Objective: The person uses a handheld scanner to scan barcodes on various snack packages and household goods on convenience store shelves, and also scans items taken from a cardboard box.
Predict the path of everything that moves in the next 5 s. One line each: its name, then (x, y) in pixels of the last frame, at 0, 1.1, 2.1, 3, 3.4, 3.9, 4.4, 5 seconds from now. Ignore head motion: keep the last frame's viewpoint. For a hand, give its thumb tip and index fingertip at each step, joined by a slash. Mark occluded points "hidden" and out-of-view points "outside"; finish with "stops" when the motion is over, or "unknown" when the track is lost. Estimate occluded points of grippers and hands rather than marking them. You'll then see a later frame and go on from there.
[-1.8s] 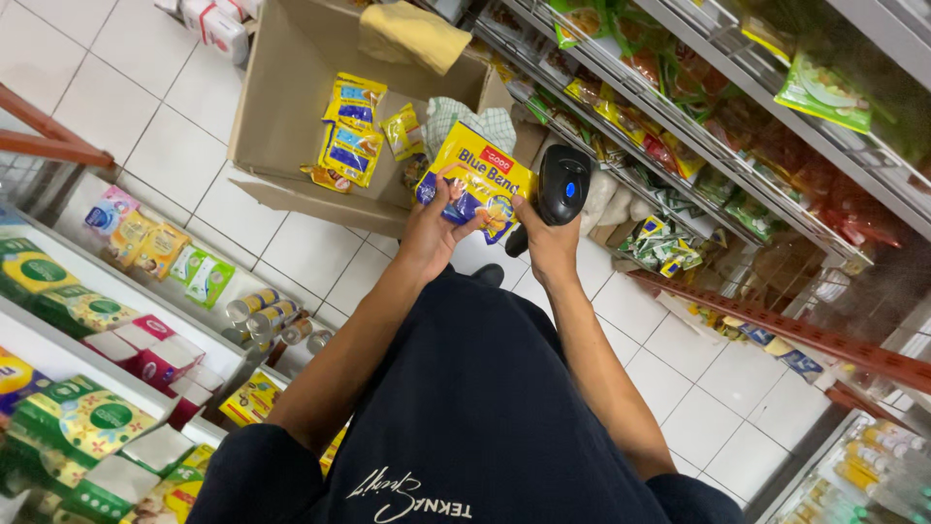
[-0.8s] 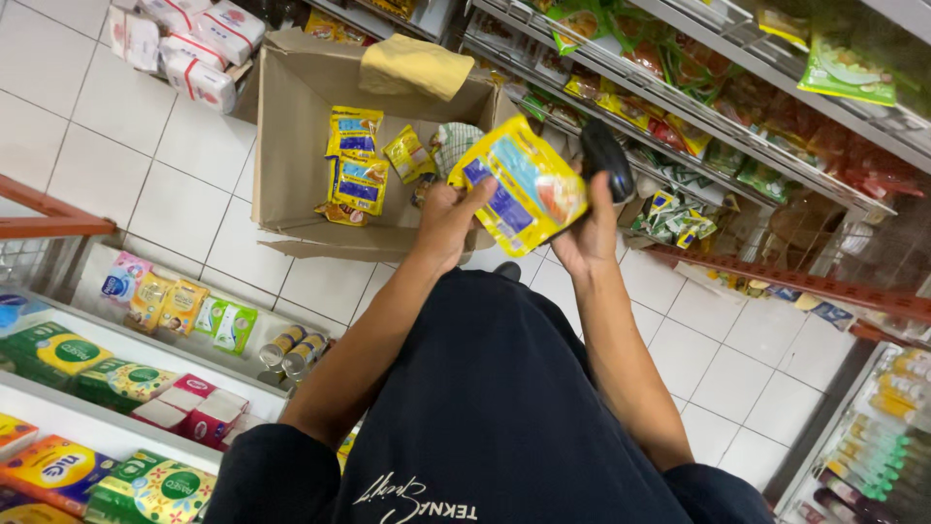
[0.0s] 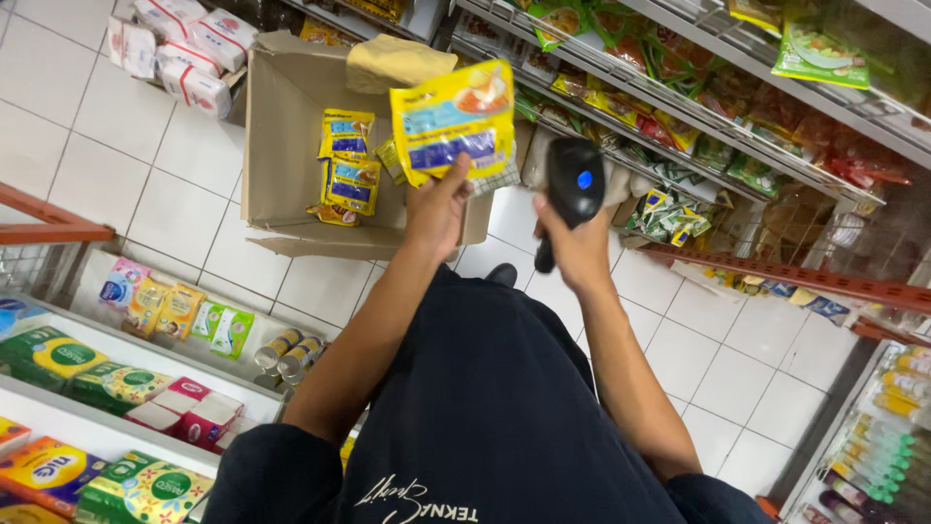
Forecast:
black handheld barcode scanner: (573, 182) (448, 150) (463, 167) (437, 159) (465, 168) (492, 182) (648, 144) outside
yellow Blue Band sachet with red price label: (454, 124) (341, 170) (390, 126) (356, 235) (346, 191) (410, 168) (517, 105) outside
green and white checked cloth: hidden (428, 156) (432, 169) (402, 184) (447, 146) (447, 170) stops
left hand: (463, 160)/(453, 143) (335, 180)/(317, 161) (377, 142)/(392, 168) (371, 130)/(393, 131) (346, 154)/(364, 152) (369, 141)/(378, 140) (529, 191)/(538, 183) outside
right hand: (533, 204)/(540, 202) (445, 173)/(456, 141) (428, 173)/(455, 146) (395, 183)/(421, 155) (458, 180)/(467, 154) (476, 196)/(493, 169) (577, 153)/(613, 105) outside

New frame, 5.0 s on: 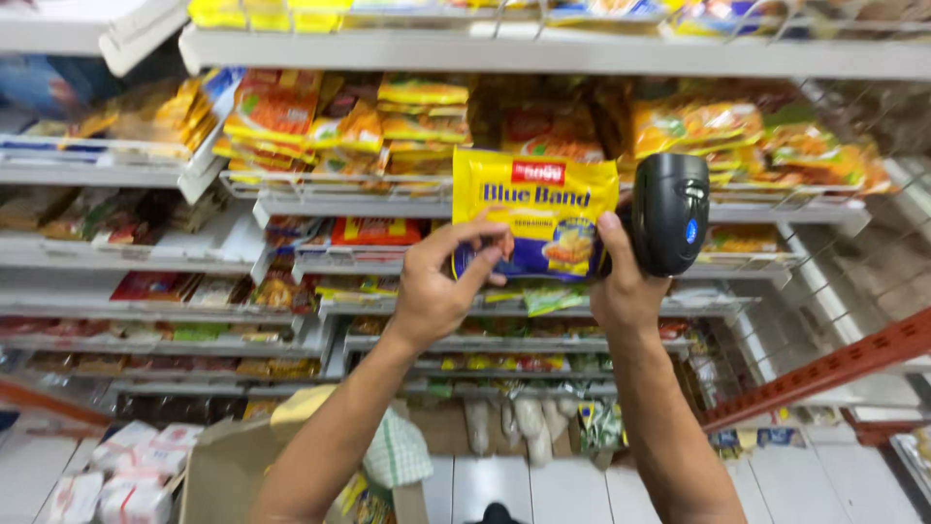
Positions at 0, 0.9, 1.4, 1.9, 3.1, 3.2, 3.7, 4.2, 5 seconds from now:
black handheld barcode scanner: (669, 214) outside (654, 5) (432, 300) (370, 470) (370, 473) (373, 472) (377, 468) (366, 438)
yellow Blue Band sachet with red price label: (534, 214) outside outside hidden hidden hidden hidden hidden hidden
yellow Blue Band sachet: hidden hidden hidden hidden (355, 484) (356, 490) (377, 485) (375, 483) (324, 460)
left hand: (497, 256)/(503, 233) outside (599, 33)/outside (381, 330)/(379, 322) (363, 498)/(362, 492) (365, 501)/(364, 495) (368, 498)/(364, 499) (371, 497)/(370, 482) (306, 468)/(305, 460)
right hand: (605, 223)/(625, 198) (671, 2)/outside (630, 36)/outside (400, 317)/(391, 294) (357, 492)/(375, 484) (358, 493)/(376, 485) (358, 493)/(377, 483) (363, 489)/(379, 486) (351, 459)/(364, 452)

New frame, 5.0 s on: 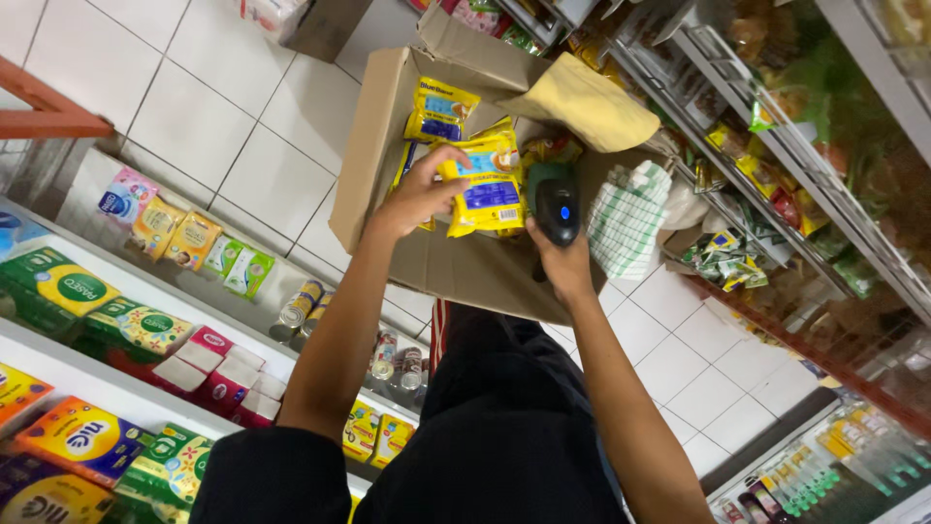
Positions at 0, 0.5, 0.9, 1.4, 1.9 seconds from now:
black handheld barcode scanner: (557, 210) (630, 269) (759, 338) (888, 418) (904, 429)
yellow Blue Band sachet: (484, 183) (537, 242) (666, 321) (797, 376) (819, 387)
left hand: (467, 187)/(466, 170) (514, 277)/(471, 190) (673, 394)/(609, 297) (700, 438)/(742, 392) (783, 447)/(778, 397)
right hand: (529, 224)/(539, 218) (560, 293)/(587, 238) (670, 359)/(702, 318) (786, 416)/(831, 396) (810, 426)/(854, 402)

